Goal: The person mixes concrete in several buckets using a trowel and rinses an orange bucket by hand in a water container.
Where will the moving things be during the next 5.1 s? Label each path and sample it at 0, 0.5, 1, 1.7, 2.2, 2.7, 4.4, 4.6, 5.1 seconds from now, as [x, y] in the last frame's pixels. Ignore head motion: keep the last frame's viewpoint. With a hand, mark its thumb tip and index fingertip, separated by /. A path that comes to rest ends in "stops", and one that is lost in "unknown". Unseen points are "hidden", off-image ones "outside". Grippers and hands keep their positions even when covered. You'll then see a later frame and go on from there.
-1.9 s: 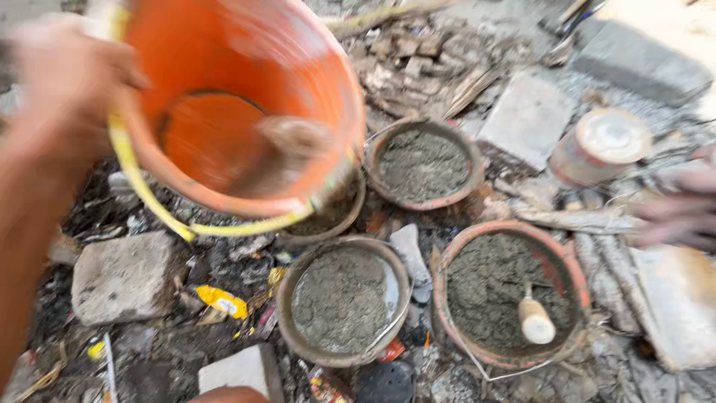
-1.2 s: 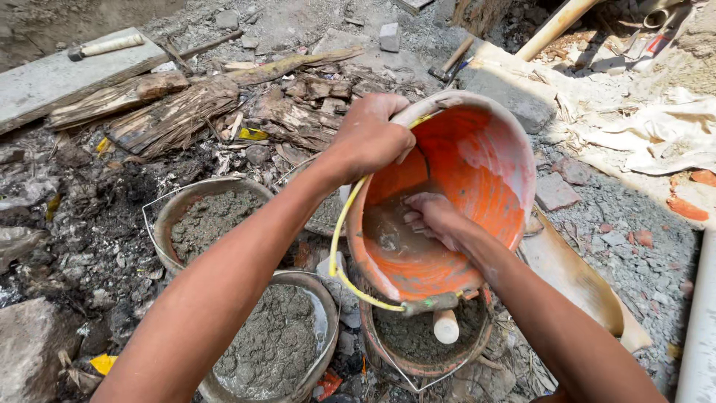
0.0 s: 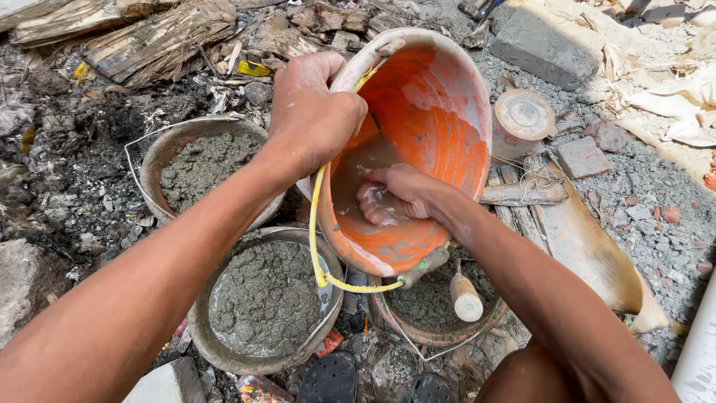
orange bucket with yellow handle: [403, 154] [376, 134] [332, 105] [79, 127] [106, 124] [46, 139] [77, 219] stops
trowel with wooden handle: [461, 287] [461, 287] [461, 287] hidden hidden hidden [452, 283] [532, 233] [476, 271]
left hand: [347, 106]/[343, 103] [316, 82]/[312, 91] [217, 55]/[213, 57] outside outside outside [152, 283]/[151, 286] [274, 336]/[271, 337] [406, 324]/[401, 315]
right hand: [368, 171]/[368, 191] [440, 248]/[454, 262] [308, 125]/[307, 142] [123, 151]/[135, 163] [114, 183]/[129, 202] [94, 163]/[111, 172] [440, 312]/[442, 284] [555, 257]/[550, 257] [503, 271]/[509, 274]

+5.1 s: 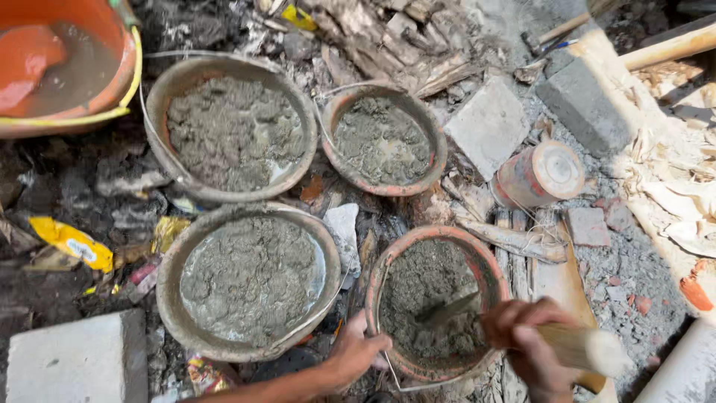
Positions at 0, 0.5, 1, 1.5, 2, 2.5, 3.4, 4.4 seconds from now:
trowel with wooden handle: [509, 325] [511, 306] [502, 312] [490, 303] [475, 288] [460, 308] [453, 286] [510, 307]
left hand: [389, 335]/[384, 322] [376, 319]/[365, 308] [368, 323]/[354, 284] [370, 320]/[360, 284] [374, 317]/[367, 297] [376, 309]/[364, 286] [369, 299]/[357, 270] [372, 302]/[364, 274]
right hand: [529, 330]/[532, 333] [558, 312]/[550, 321] [544, 314]/[545, 318] [517, 313]/[521, 315] [492, 305]/[494, 296] [478, 331]/[478, 321] [455, 278]/[468, 272] [502, 298]/[519, 300]

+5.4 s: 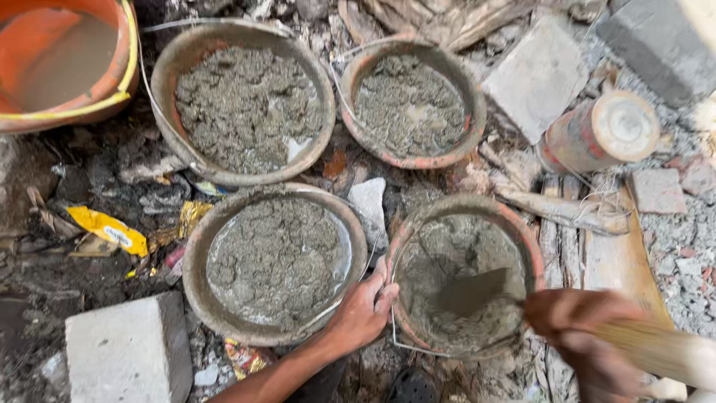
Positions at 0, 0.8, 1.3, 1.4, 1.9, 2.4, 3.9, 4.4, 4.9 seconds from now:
trowel with wooden handle: [537, 311] [545, 276] [516, 252] [498, 260] [528, 269] [541, 294] [500, 328] [528, 309] [556, 302]
left hand: [393, 292]/[391, 270] [393, 279]/[385, 250] [391, 290]/[377, 253] [389, 288]/[376, 253] [389, 288]/[379, 249] [390, 290]/[376, 254] [385, 297]/[375, 261] [398, 302]/[391, 262] [393, 300]/[382, 267]
right hand: [570, 342]/[569, 342] [566, 293]/[568, 288] [528, 279]/[539, 274] [511, 273]/[520, 269] [540, 271]/[553, 265] [556, 308]/[570, 302] [510, 338]/[522, 343] [582, 329]/[586, 323] [586, 317]/[590, 316]

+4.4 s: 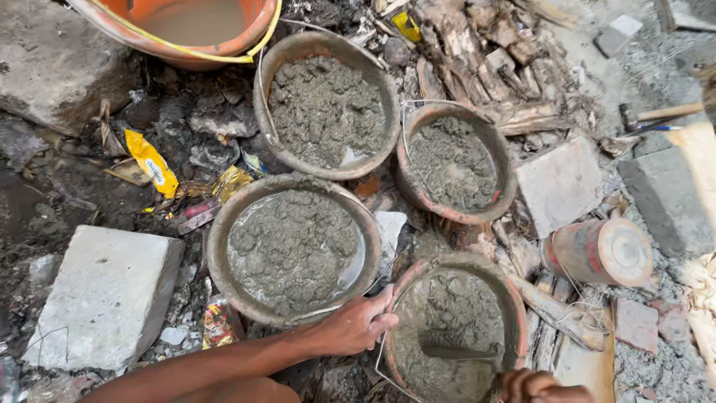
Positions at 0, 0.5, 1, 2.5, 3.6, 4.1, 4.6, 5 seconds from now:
trowel with wooden handle: [503, 369] [533, 362] [509, 338] [502, 266] [345, 54] [374, 42] [358, 34] [364, 79]
left hand: [395, 320]/[395, 286] [388, 319]/[384, 289] [379, 312]/[374, 280] [254, 88]/[229, 67] [277, 36]/[284, 52] [281, 57]/[279, 58] [284, 72]/[285, 59] [288, 63]/[284, 55]
right hand: [548, 399]/[553, 396] [557, 382]/[561, 382] [516, 367]/[523, 368] [503, 248]/[511, 248] [343, 45]/[348, 41] [376, 39]/[383, 40] [357, 29]/[367, 19] [357, 78]/[362, 71]

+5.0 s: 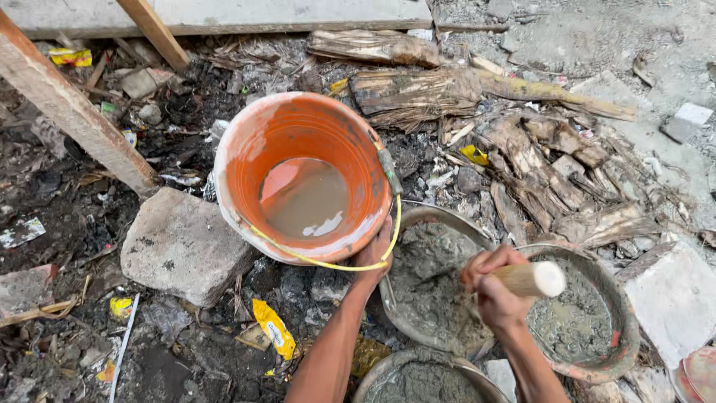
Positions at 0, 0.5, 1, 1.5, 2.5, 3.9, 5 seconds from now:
trowel with wooden handle: [492, 280] [465, 282] [571, 262] [478, 243] [480, 251] [480, 237] [486, 268]
left hand: [388, 225]/[380, 212] [385, 240]/[380, 213] [384, 225]/[381, 208] [388, 217]/[382, 203] [385, 214]/[378, 199] [389, 209]/[386, 201] [395, 225]/[393, 214]
right hand: [484, 277]/[489, 273] [454, 280]/[462, 274] [529, 277]/[537, 276] [473, 242]/[482, 233] [482, 247]/[489, 246] [476, 237]/[483, 231] [483, 279]/[496, 276]

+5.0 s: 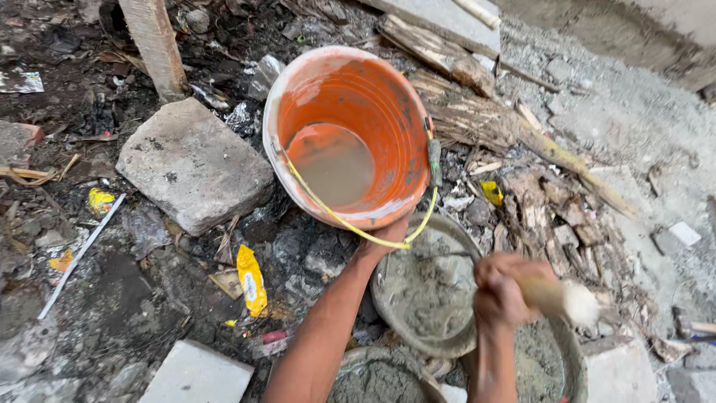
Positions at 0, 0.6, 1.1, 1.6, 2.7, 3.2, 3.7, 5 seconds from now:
trowel with wooden handle: [498, 278] [536, 290] [516, 267] [514, 262] [490, 313] [484, 349] [479, 340] [498, 294]
left hand: [410, 214]/[410, 204] [417, 211]/[417, 199] [419, 222]/[425, 198] [418, 214]/[420, 200] [408, 223]/[407, 214] [409, 227]/[406, 229] [401, 218]/[408, 208] [420, 200]/[418, 188]
right hand: [491, 286]/[506, 287] [523, 276]/[537, 275] [537, 263]/[547, 270] [545, 243]/[620, 243] [499, 311]/[504, 305] [463, 333]/[484, 354] [478, 340]/[484, 333] [503, 293]/[519, 300]

